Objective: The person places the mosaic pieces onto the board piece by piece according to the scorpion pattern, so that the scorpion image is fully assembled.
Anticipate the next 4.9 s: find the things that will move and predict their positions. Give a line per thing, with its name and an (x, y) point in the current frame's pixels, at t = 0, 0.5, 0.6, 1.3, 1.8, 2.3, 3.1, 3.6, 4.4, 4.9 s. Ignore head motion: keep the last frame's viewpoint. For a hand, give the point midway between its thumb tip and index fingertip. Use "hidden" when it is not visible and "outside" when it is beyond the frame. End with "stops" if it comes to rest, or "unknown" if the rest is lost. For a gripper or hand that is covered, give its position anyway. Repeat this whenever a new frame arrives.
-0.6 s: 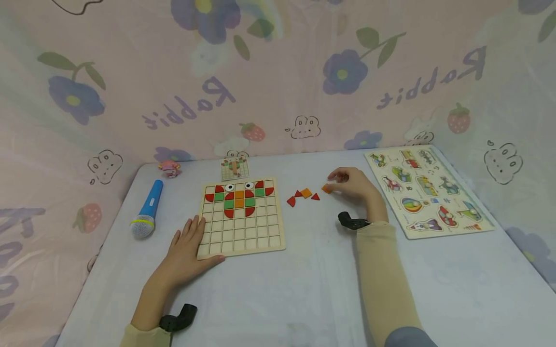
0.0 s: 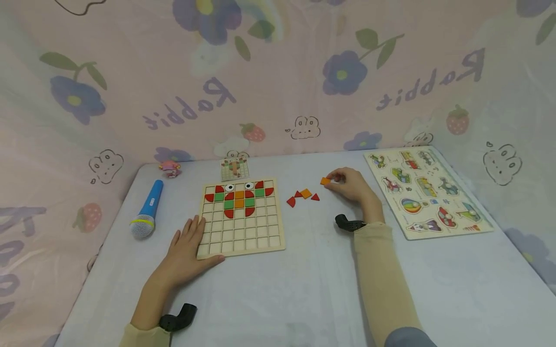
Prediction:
orange square tile: (326, 181) (298, 177) (284, 180) (242, 208) (239, 213) stops
orange square tile: (306, 194) (306, 194) (306, 194) (306, 194) (306, 194) (306, 194) (306, 194) (305, 193) (278, 196) (246, 218)
right hand: (329, 182) (301, 179) (287, 182) (242, 212) (241, 214) (241, 212) (308, 190) (310, 193) (283, 197) (245, 215)

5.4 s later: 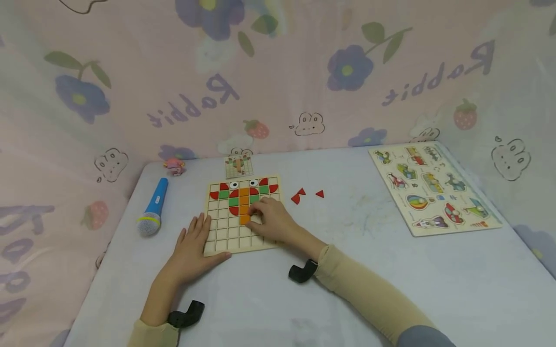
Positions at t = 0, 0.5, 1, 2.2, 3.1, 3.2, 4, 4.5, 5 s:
red quarter-circle tile: (296, 200) (296, 200) (296, 200) (298, 202) (269, 204) (260, 208) (245, 230) stops
right hand: (249, 222) (248, 222) (254, 211) (302, 203) (271, 207) (262, 211) (246, 234) stops

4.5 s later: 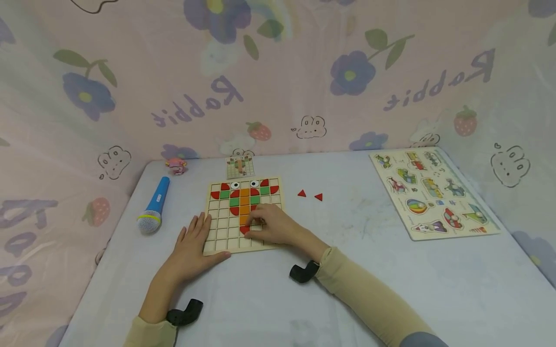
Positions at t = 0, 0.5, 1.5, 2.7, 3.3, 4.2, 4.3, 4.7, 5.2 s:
red triangle tile: (319, 198) (319, 198) (319, 198) (318, 196) (283, 204) (257, 231) stops
right hand: (246, 233) (246, 232) (313, 180) (323, 198) (287, 207) (258, 232) stops

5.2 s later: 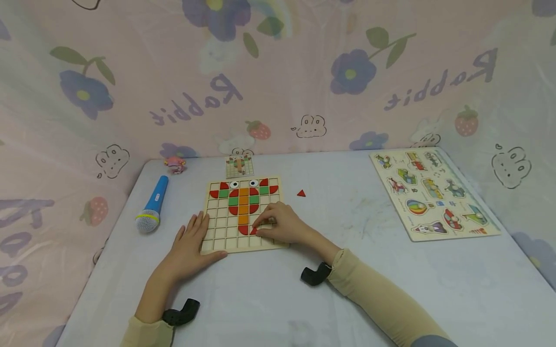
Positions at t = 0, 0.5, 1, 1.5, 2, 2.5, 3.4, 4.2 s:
red triangle tile: (301, 194) (301, 194) (301, 194) (301, 195) (293, 196) (260, 228) (255, 239) (253, 241)
right hand: (256, 232) (261, 222) (305, 195) (305, 196) (298, 197) (265, 231) (257, 243) (256, 236)

